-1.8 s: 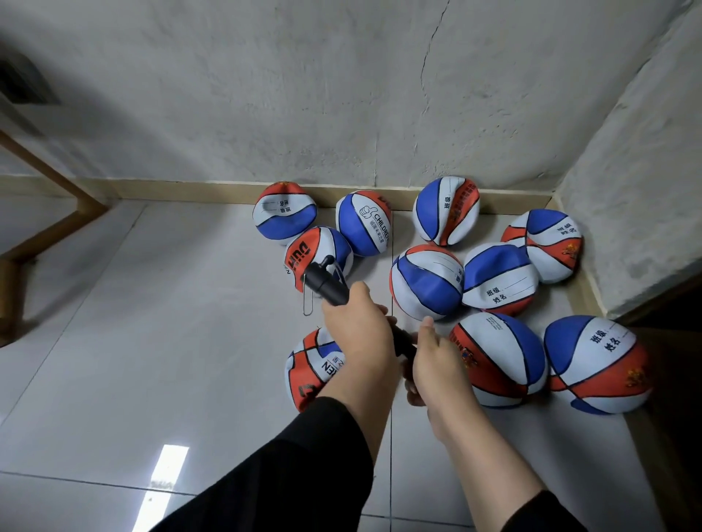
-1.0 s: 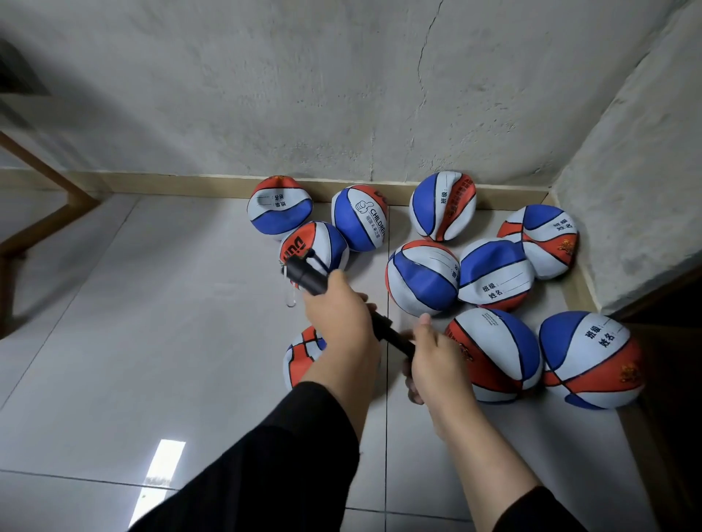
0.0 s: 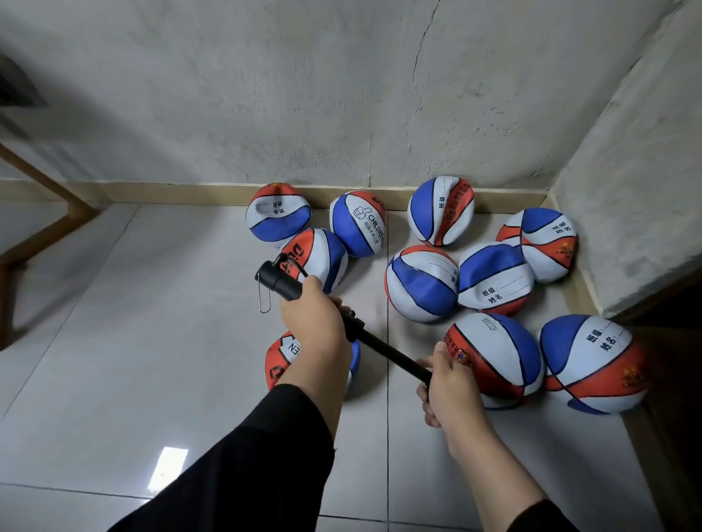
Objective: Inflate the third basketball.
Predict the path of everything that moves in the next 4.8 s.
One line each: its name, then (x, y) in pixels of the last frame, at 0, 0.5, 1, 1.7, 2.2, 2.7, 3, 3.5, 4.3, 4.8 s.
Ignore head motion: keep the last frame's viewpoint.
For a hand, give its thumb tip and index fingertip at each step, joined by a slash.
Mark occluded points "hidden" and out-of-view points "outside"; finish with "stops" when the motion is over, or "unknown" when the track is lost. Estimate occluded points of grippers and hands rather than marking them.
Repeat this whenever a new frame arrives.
black hand pump: (329, 313) (358, 317) (353, 323) (341, 319) (336, 312) (353, 314) (334, 300) (367, 309) (351, 309) (329, 307)
left hand: (318, 286)/(318, 291) (354, 297)/(353, 298) (349, 305)/(353, 305) (335, 294)/(338, 300) (324, 288)/(327, 290) (352, 295)/(358, 298) (323, 274)/(325, 278) (365, 290)/(364, 294) (347, 289)/(348, 289) (317, 279)/(319, 281)
right hand: (443, 342)/(417, 364) (428, 325)/(401, 348) (424, 322)/(402, 350) (424, 328)/(404, 356) (433, 321)/(414, 347) (426, 291)/(411, 315) (440, 311)/(420, 338) (432, 317)/(403, 334) (425, 307)/(400, 326) (453, 344)/(431, 352)

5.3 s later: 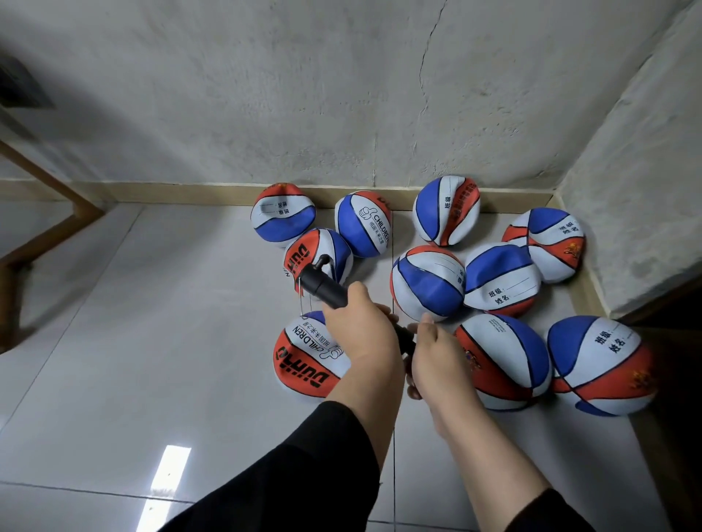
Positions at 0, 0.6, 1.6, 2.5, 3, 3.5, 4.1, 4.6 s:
black hand pump: (362, 314) (343, 315) (350, 312) (358, 315) (377, 321) (359, 312) (348, 311) (379, 307)
left hand: (358, 295)/(359, 296) (334, 291)/(335, 292) (342, 289)/(343, 290) (350, 292)/(350, 292) (378, 299)/(375, 300) (352, 292)/(356, 294) (336, 283)/(340, 287) (378, 288)/(376, 290)
right hand: (426, 315)/(403, 336) (451, 344)/(428, 358) (437, 329)/(414, 342) (439, 336)/(414, 348) (440, 323)/(412, 337) (444, 318)/(418, 331) (462, 342)/(441, 353) (442, 307)/(413, 319)

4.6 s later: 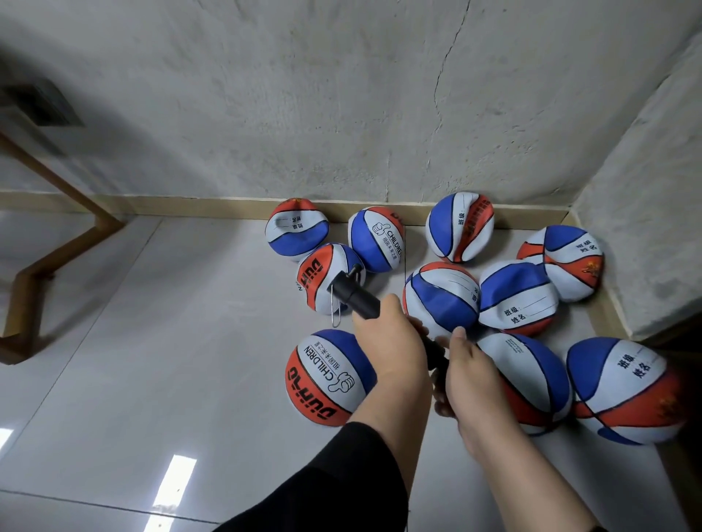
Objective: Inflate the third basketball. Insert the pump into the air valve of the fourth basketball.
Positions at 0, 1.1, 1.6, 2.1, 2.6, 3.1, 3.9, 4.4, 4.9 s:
black hand pump: (395, 326) (372, 323) (376, 329) (365, 331) (372, 331) (378, 336) (393, 316) (366, 319) (355, 325)
red, white and blue basketball: (331, 377) (331, 377) (331, 377) (331, 377) (331, 377) (331, 377) (321, 345) (294, 357) (278, 363)
left hand: (393, 307)/(392, 308) (366, 301)/(372, 305) (369, 306)/(373, 312) (359, 304)/(362, 312) (370, 311)/(372, 314) (382, 295)/(388, 316) (352, 355)/(309, 312) (317, 377)/(284, 326) (332, 386)/(306, 327)
right hand: (459, 327)/(429, 339) (463, 335)/(439, 350) (459, 349)/(436, 355) (451, 343)/(429, 356) (450, 348)/(425, 359) (391, 350)/(388, 366) (377, 340)/(384, 345) (345, 336)/(355, 345) (330, 353)/(333, 360)

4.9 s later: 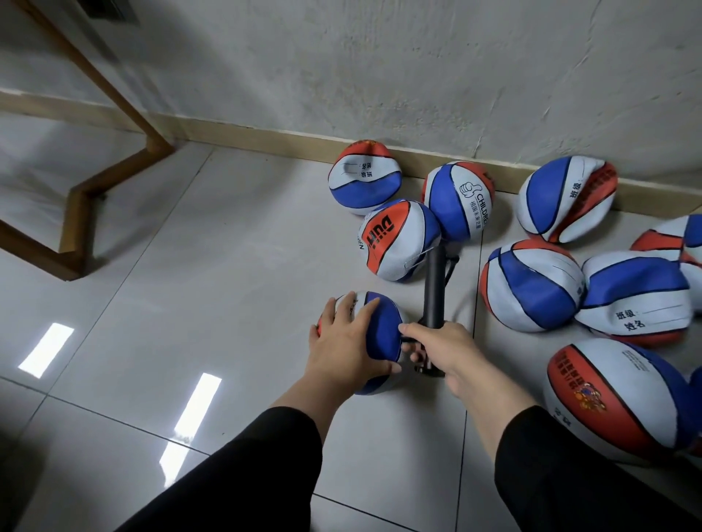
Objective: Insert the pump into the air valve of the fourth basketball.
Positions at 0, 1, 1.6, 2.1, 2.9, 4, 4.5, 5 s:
black hand pump: (434, 302) (499, 355) (628, 452) outside outside outside outside (682, 240)
red, white and blue basketball: (361, 341) (407, 378) (489, 429) (523, 475) (658, 528) (686, 501) stops
left hand: (400, 366)/(375, 294) (439, 418)/(432, 336) (467, 393)/(425, 361) (535, 441)/(474, 417) (662, 514)/(624, 491) (605, 368)/(586, 349) (533, 300)/(509, 264) (565, 303)/(549, 232)
right hand: (401, 328)/(403, 337) (475, 390)/(484, 393) (559, 455)/(556, 462) (666, 529)/outside outside outside (685, 296)/(682, 311) (627, 251)/(625, 265)

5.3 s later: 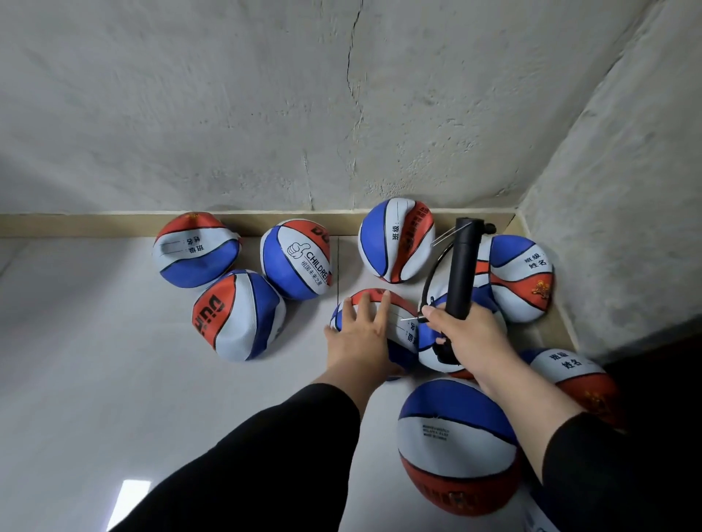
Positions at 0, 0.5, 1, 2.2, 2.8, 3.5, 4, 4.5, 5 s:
black hand pump: (461, 285) (462, 290) (462, 259) hidden hidden hidden hidden hidden hidden
red, white and blue basketball: (375, 332) (361, 332) (331, 316) hidden (116, 27) hidden hidden hidden (298, 267)
left hand: (406, 368)/(385, 287) (382, 358)/(350, 295) (337, 317)/(292, 290) unknown
right hand: (425, 305)/(430, 321) (427, 312)/(429, 320) (413, 279)/(412, 291) unknown

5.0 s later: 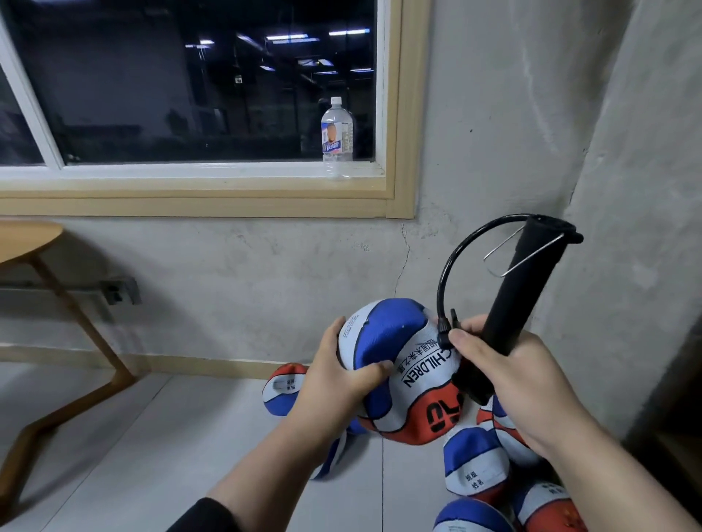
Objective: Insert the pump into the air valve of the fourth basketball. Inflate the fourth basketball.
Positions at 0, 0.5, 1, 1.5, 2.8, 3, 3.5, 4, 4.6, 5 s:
black hand pump: (513, 305) (525, 278) (509, 288) (458, 309) (449, 351) (430, 395) (416, 512) (402, 498) (374, 515) outside
red, white and blue basketball: (401, 369) (400, 369) (393, 373) (381, 371) (359, 446) (346, 480) outside outside stops
left hand: (393, 366)/(355, 317) (394, 378)/(374, 304) (393, 380)/(374, 306) (388, 385)/(379, 320) (376, 414)/(354, 363) (360, 452)/(347, 407) outside/(352, 514) (366, 479)/(375, 503) (369, 477)/(372, 494) (381, 531)/outside
right hand: (452, 331)/(451, 341) (453, 317)/(457, 329) (443, 333)/(453, 337) (429, 347)/(455, 356) (419, 367)/(431, 372) (411, 417)/(419, 422) (416, 522)/(405, 530) (424, 492)/(410, 524) outside outside

